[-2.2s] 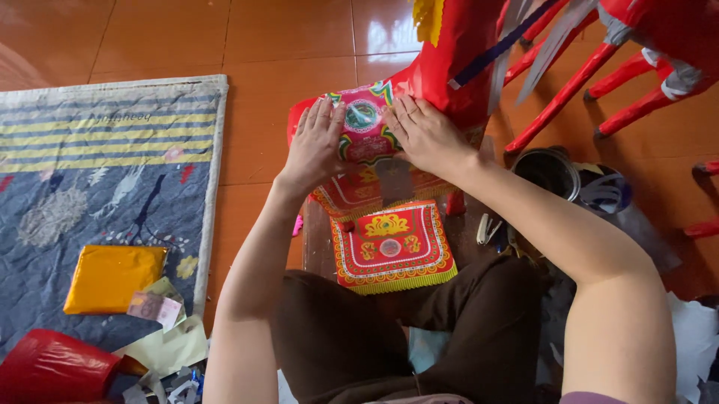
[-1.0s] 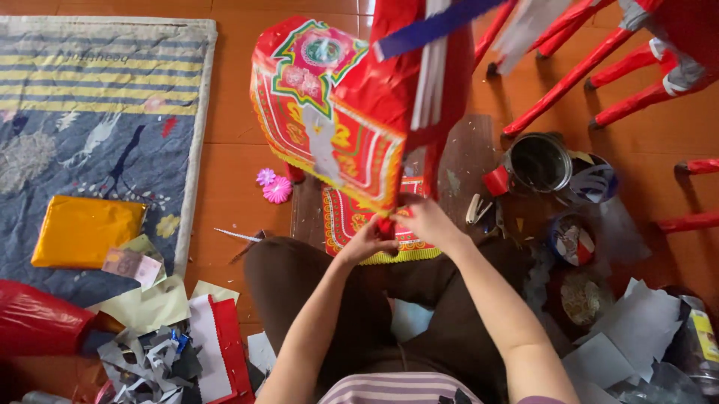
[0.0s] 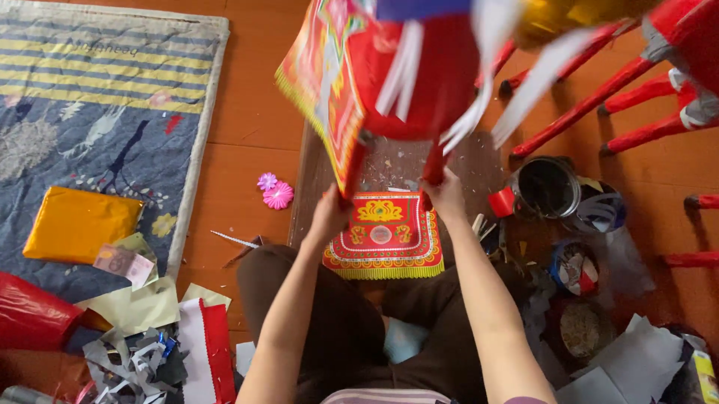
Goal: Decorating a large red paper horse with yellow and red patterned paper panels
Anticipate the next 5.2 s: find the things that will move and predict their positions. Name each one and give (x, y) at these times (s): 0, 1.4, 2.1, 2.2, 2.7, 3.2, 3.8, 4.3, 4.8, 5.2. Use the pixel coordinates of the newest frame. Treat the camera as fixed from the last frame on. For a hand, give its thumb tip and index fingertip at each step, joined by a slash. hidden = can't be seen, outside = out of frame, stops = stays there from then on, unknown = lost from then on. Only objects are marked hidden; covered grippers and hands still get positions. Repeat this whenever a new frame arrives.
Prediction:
large red paper horse: (404, 73) (401, 74) (470, 74) (473, 71) (468, 64) (468, 62) (408, 74) (398, 85) stops
left hand: (358, 209)/(344, 191) (337, 184)/(334, 171) (350, 210)/(341, 178) (353, 213)/(344, 180) (343, 191)/(345, 175) (363, 204)/(345, 168) (356, 234)/(342, 210) (352, 265)/(352, 254) (362, 273)/(362, 261) (370, 276)/(369, 264)
right hand: (417, 185)/(425, 174) (414, 209)/(413, 206) (418, 105)/(421, 97) (412, 94)/(415, 85) (403, 104)/(406, 90) (447, 153)/(455, 137) (434, 353)/(421, 332) outside outside outside

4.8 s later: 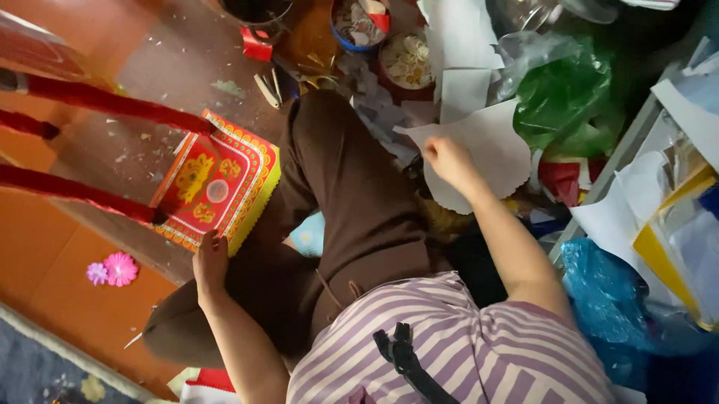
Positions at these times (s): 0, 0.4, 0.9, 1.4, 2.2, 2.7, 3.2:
curved yellow and red paper panel with white back: (485, 155) (478, 148) (480, 152) (286, 188) (203, 210) (208, 206) (208, 207)
left hand: (225, 237)/(217, 229) (224, 235)/(216, 228) (227, 234)/(220, 227) (205, 237)/(214, 219) (165, 240)/(165, 241) (182, 238)/(157, 242) (174, 247)/(143, 244)
right hand: (422, 151)/(428, 154) (434, 188)/(442, 187) (437, 168)/(445, 171) (234, 238)/(237, 235) (262, 32)/(259, 22) (245, 35)/(248, 22) unknown

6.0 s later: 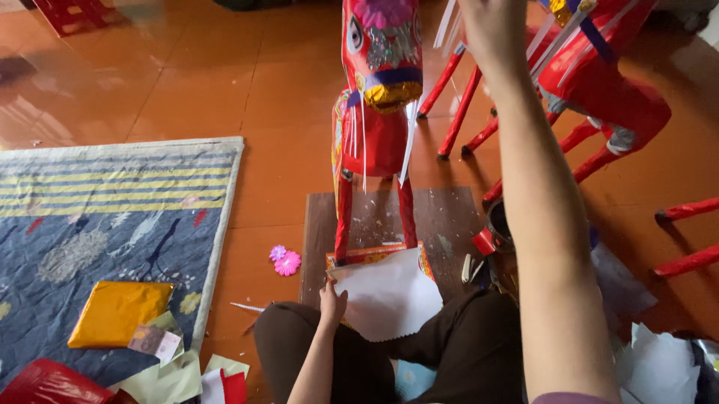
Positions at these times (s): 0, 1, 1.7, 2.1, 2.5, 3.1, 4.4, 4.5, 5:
thin glue brush: hidden (504, 245) (447, 280) (414, 270) (397, 266) (335, 288) (428, 273) (428, 266) (454, 276)
left hand: (348, 288)/(336, 276) (358, 295)/(339, 286) (343, 309)/(330, 287) (341, 304)/(329, 283) (325, 285)/(330, 290) (341, 307)/(338, 302) (343, 301)/(340, 293) (343, 305)/(340, 293) (346, 303)/(343, 288)
right hand: outside/(468, 4) (506, 255)/(508, 248) (466, 296)/(454, 284) (432, 297)/(422, 284) (415, 294)/(405, 280) (361, 304)/(348, 300) (458, 282)/(449, 279) (446, 275)/(438, 273) (478, 270)/(472, 272)

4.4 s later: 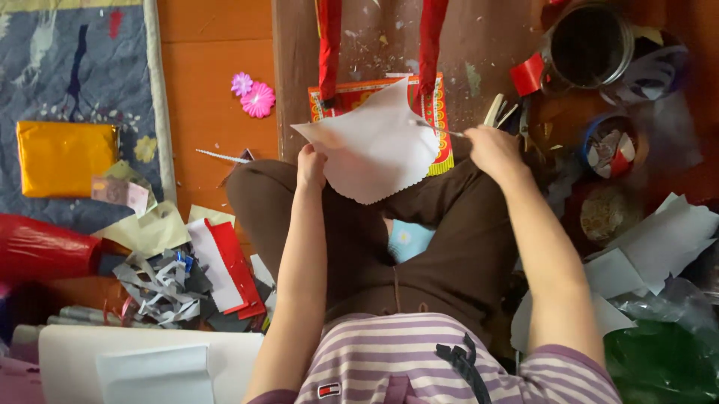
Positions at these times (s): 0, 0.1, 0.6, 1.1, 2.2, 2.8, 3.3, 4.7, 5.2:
curved yellow and red paper panel with white back: (371, 146) (371, 146) (374, 145) (370, 147) (375, 142) (375, 148) (393, 146) (396, 73) (391, 16)
thin glue brush: (440, 129) (441, 120) (473, 134) (384, 127) (326, 128) (511, 123) hidden hidden hidden
left hand: (329, 160)/(325, 148) (329, 164)/(326, 148) (333, 164)/(329, 143) (332, 166)/(328, 145) (328, 155)/(323, 143) (331, 148)/(325, 143) (364, 158)/(356, 129) (285, 9)/(290, 12) outside
right hand: (477, 144)/(466, 139) (464, 134)/(453, 129) (507, 129)/(498, 130) (417, 139)/(402, 134) (361, 159)/(344, 148) (508, 154)/(501, 137) (405, 122)/(406, 113) outside outside

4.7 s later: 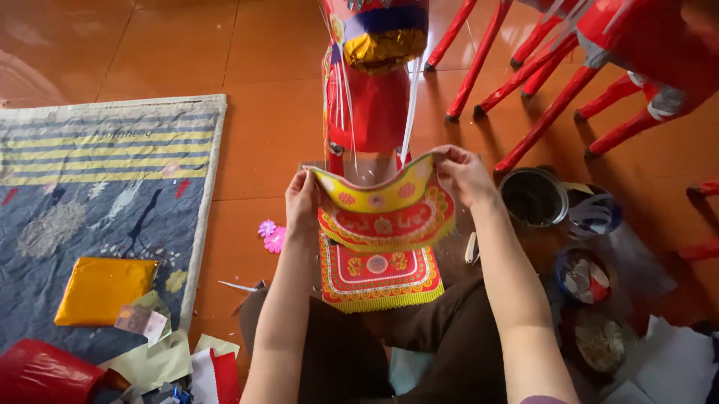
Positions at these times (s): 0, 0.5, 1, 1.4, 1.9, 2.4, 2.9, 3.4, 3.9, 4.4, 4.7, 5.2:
large red paper horse: (371, 95) (371, 95) (371, 95) (371, 95) (371, 95) (371, 95) (364, 106) (372, 109) (379, 106) (380, 109) (371, 120) (369, 126)
curved yellow and red paper panel with white back: (384, 211) (377, 171) (376, 149) (374, 152) (378, 144) (368, 145) (364, 147) (370, 146) (377, 141) (380, 142) (368, 157) (365, 219)
left hand: (310, 175)/(313, 176) (308, 136)/(311, 140) (306, 104)/(313, 113) (313, 100)/(320, 106) (307, 98)/(313, 100) (298, 101)/(305, 107) (318, 96)/(322, 98) (328, 96)/(327, 89) (338, 97)/(335, 84) (336, 90)/(338, 85) (334, 95)/(327, 86) (338, 221)/(331, 204)
right hand: (435, 166)/(431, 151) (435, 128)/(431, 119) (424, 97)/(423, 98) (424, 100)/(422, 102) (417, 99)/(415, 99) (412, 101)/(413, 104) (407, 104)/(407, 102) (405, 103)/(408, 99) (409, 96)/(411, 95) (411, 99)/(411, 82) (427, 101)/(437, 105) (393, 222)/(398, 204)

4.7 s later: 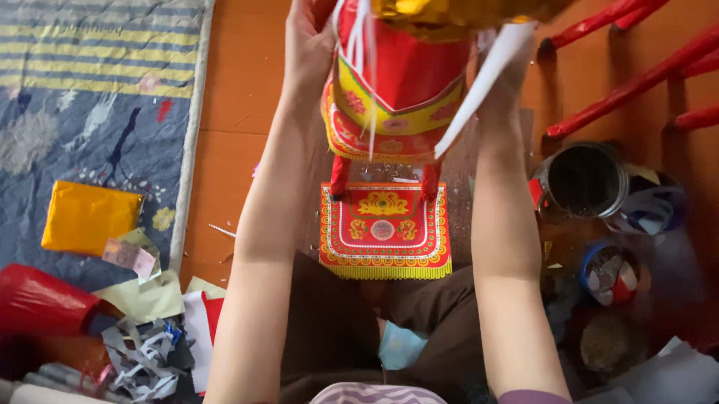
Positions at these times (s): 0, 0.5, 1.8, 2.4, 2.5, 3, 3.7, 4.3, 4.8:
large red paper horse: (404, 67) (397, 58) (394, 131) (358, 165) (374, 156) (386, 154) (398, 146) (408, 172) (382, 159)
curved yellow and red paper panel with white back: (391, 127) (371, 196) stops
left hand: (351, 7)/outside (343, 177)/(336, 155) (326, 215)/(324, 220) (322, 221)/(321, 225) (325, 218)/(324, 221) (333, 221)/(331, 222) (326, 240)/(325, 227) (449, 284)/(454, 276) (447, 234)/(454, 195)
right hand: (493, 29)/(507, 38) (409, 184)/(420, 163) (413, 222)/(434, 219) (318, 284)/(313, 263) (295, 264)/(285, 239) (323, 256)/(320, 228) (436, 233)/(437, 229) (440, 207)/(451, 193) (434, 209)/(445, 207)

